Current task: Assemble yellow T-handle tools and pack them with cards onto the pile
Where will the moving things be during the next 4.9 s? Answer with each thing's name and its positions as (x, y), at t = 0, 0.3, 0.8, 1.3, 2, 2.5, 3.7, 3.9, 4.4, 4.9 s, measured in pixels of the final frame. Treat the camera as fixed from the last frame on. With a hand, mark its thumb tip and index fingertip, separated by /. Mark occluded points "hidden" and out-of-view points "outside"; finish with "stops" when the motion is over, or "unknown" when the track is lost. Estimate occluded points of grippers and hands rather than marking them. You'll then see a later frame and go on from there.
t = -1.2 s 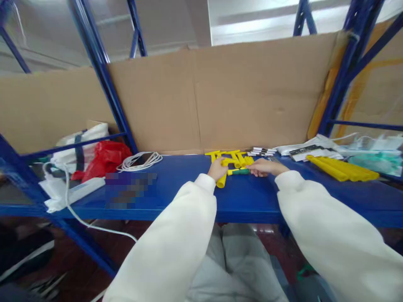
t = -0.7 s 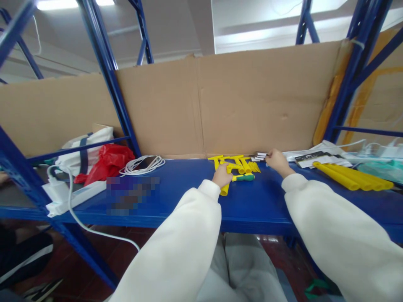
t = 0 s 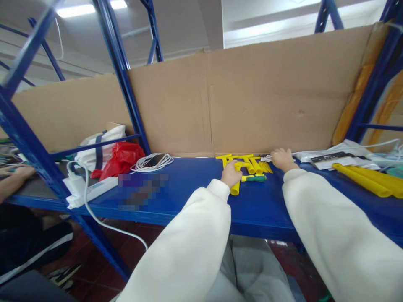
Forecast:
yellow T-handle scraper: (235, 183) (235, 182) (235, 180) (234, 178) (231, 175) (232, 175) (215, 160) (220, 158) (243, 161) (249, 178)
black and white packaging card: hidden hidden (254, 148) (241, 159) (243, 153) (253, 144) (244, 154) (241, 158) (239, 153) (241, 153)
left hand: (239, 172)/(238, 160) (238, 171)/(238, 160) (237, 166)/(242, 166) (238, 160)/(240, 167) (235, 162)/(236, 164) (234, 162)/(229, 157) (210, 157)/(201, 153) (219, 156)/(211, 151) (228, 158)/(226, 153) (229, 146)/(239, 147)
right hand: (273, 156)/(270, 157) (273, 154)/(270, 156) (256, 150)/(252, 151) (244, 164)/(239, 165) (254, 157)/(251, 151) (259, 149)/(263, 151) (256, 157)/(259, 158) (254, 160)/(257, 160) (252, 160)/(256, 160) (251, 158)/(257, 160)

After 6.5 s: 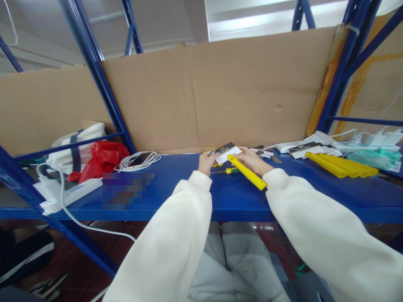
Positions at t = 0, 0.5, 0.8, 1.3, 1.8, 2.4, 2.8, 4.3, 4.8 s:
yellow T-handle scraper: (244, 170) (248, 167) (248, 167) (247, 166) (247, 166) (247, 169) (247, 166) (334, 160) (325, 164)
black and white packaging card: (227, 152) (233, 149) (233, 149) (233, 147) (232, 146) (229, 148) (235, 143) (302, 148) (305, 150)
left hand: (220, 153)/(218, 151) (223, 152)/(217, 146) (230, 157)/(231, 156) (227, 157)/(229, 153) (224, 158)/(228, 153) (222, 159)/(226, 153) (221, 156)/(218, 147) (216, 165)/(215, 157) (210, 166)/(210, 162)
right hand: (230, 155)/(233, 148) (237, 151)/(239, 145) (238, 151)/(243, 147) (235, 150)/(241, 147) (234, 150)/(240, 151) (233, 160)/(231, 157) (237, 156)/(232, 153) (301, 143)/(298, 142) (271, 145)/(268, 142)

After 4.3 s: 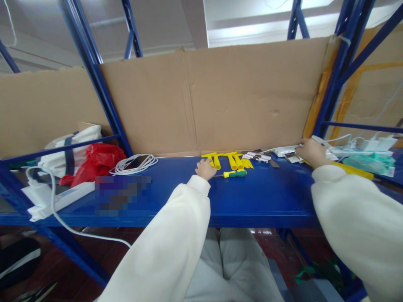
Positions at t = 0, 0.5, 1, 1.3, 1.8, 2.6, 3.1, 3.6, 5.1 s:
yellow T-handle scraper: (331, 164) (322, 169) stops
yellow T-handle scraper: (208, 159) (208, 159) (207, 157) (205, 148) (203, 144) (207, 145) (212, 158) (221, 167) (222, 168)
metal scraper blade: (274, 164) (274, 164) hidden hidden hidden hidden hidden (266, 143) (235, 158)
left hand: (214, 168)/(213, 160) (208, 169)/(208, 165) (207, 158)/(205, 159) (204, 154)/(206, 152) (220, 157)/(215, 153) (217, 155)/(212, 154) (220, 156)/(218, 155) (225, 170)/(224, 168) (225, 171)/(224, 167)
right hand: (298, 148)/(295, 146) (269, 149)/(266, 146) (272, 161)/(272, 158) (270, 160)/(274, 156) (270, 160)/(274, 159) (269, 159)/(274, 156) (276, 156)/(279, 152) (271, 144)/(269, 144) (237, 166)/(243, 168)

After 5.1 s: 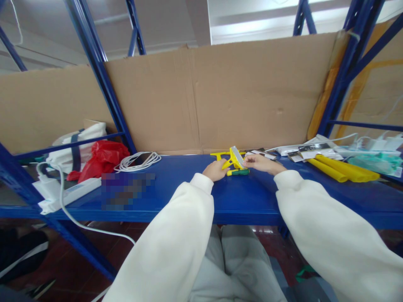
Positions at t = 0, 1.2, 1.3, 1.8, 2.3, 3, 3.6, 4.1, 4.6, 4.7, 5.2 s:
metal scraper blade: (238, 156) (244, 160) (244, 161) (241, 162) (239, 164) stops
small yellow clamp plate: (252, 162) (252, 162) (252, 162) (252, 162) (252, 162) (252, 160) (258, 156) (260, 158) (259, 158) (257, 155) (248, 155)
left hand: (228, 169)/(226, 166) (230, 172)/(232, 167) (229, 170)/(233, 161) (230, 169)/(240, 161) (229, 170)/(237, 162) stops
right hand: (240, 165)/(245, 166) (237, 162)/(241, 166) (237, 161)/(240, 166) (235, 164)/(241, 168) (262, 157)/(259, 157) (258, 163)/(256, 165) (262, 151)/(260, 151) (261, 151)/(260, 151) (260, 159)/(257, 155) (257, 156)/(256, 153) (247, 153)/(248, 153)

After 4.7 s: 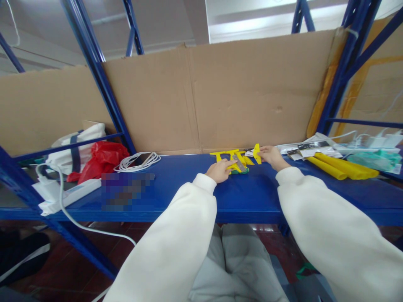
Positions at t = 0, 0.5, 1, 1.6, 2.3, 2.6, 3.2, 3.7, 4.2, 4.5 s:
small yellow clamp plate: (257, 154) (248, 154) (244, 155) (242, 157) (239, 161) (238, 161) (239, 163) stops
left hand: (230, 169)/(237, 161) (229, 169)/(235, 159) (230, 169)/(237, 162) (229, 169)/(235, 155) (230, 171)/(233, 153) (230, 169)/(233, 154) (230, 169)/(238, 161) stops
right hand: (256, 154)/(256, 152) (246, 152)/(247, 152) (242, 152)/(246, 154) (238, 155)/(244, 157) (237, 159)/(241, 162) (234, 160)/(241, 159) (270, 161)/(265, 161) (266, 158)/(261, 156) (266, 161)/(260, 160) (264, 160)/(261, 162)

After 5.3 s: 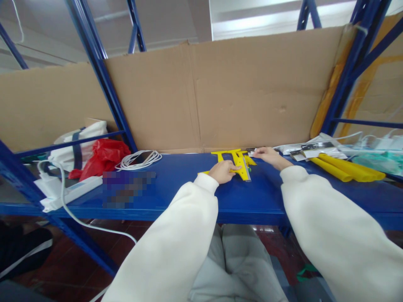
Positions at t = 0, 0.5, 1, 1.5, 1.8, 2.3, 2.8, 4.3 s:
small yellow clamp plate: (244, 169) (244, 170) (244, 170) (244, 171) (245, 169) (239, 162) (237, 161) (232, 155)
left hand: (234, 173)/(241, 168) (234, 173)/(241, 169) (234, 173)/(242, 169) (235, 172)/(242, 170) (234, 171)/(242, 167) (232, 167)/(236, 161) (230, 166)/(234, 154) (234, 161)/(233, 160)
right hand: (252, 155)/(252, 157) (241, 161)/(242, 163) (241, 160)/(242, 163) (241, 159)/(240, 157) (239, 158)/(238, 151) (237, 158)/(235, 154) (237, 159)/(234, 157) (271, 160)/(264, 156)

